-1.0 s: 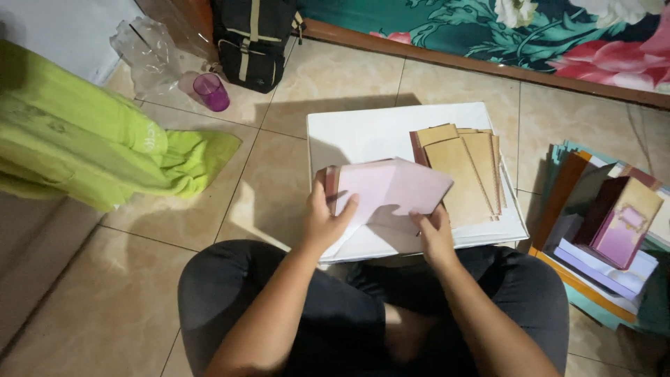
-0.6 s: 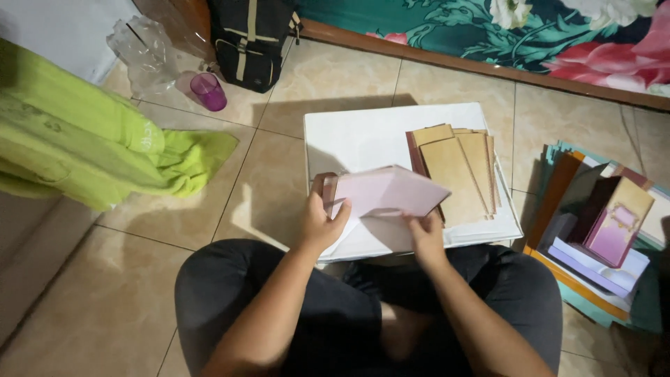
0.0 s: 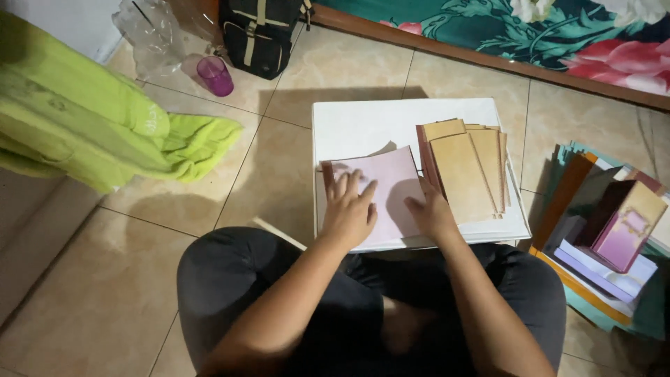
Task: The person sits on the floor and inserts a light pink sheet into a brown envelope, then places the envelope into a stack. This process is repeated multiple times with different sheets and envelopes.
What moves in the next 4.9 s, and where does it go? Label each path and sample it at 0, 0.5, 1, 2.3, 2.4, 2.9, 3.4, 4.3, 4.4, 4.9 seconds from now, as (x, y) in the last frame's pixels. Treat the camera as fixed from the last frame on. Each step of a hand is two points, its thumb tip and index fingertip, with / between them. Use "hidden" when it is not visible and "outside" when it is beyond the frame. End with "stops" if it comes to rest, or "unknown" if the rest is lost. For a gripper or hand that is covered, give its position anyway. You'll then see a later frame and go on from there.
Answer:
pink and tan folding card: (375, 195) (378, 194) (378, 193) (356, 208) (356, 203) (470, 167) (448, 163) stops
pink and tan folding card: hidden hidden (386, 178) (386, 178) (386, 178) (386, 178) (372, 194) (344, 199) (343, 200) (351, 197)
left hand: (373, 204)/(374, 178) (373, 211)/(374, 186) (371, 202)/(368, 182) (373, 260)/(362, 210) (381, 247)/(366, 220) (390, 210)/(378, 179) (381, 215)/(371, 184) (360, 200)/(357, 172) (361, 201)/(355, 172) (347, 187)/(318, 162)
right hand: (408, 200)/(415, 181) (417, 202)/(417, 182) (391, 213)/(392, 198) (403, 226)/(390, 211) (399, 213)/(391, 205) (487, 186)/(504, 164) (407, 206)/(415, 191) (374, 218)/(366, 192) (388, 243)/(381, 224) (374, 228)/(370, 200)

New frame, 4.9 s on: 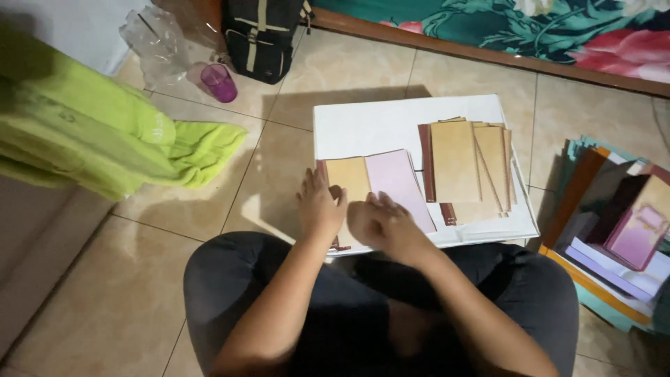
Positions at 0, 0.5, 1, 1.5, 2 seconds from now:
pink and tan folding card: (345, 201) (384, 180) (453, 176) stops
pink and tan folding card: (396, 187) (396, 187) (396, 187) (377, 194) (364, 193)
left hand: (345, 190)/(316, 167) (364, 189)/(349, 169) (384, 215)/(380, 188) (377, 211)/(374, 188) (374, 189)/(364, 170)
right hand: (374, 230)/(368, 202) (418, 189)/(424, 158) (409, 208)/(415, 198) (416, 202)/(418, 189) (388, 211)/(391, 195)

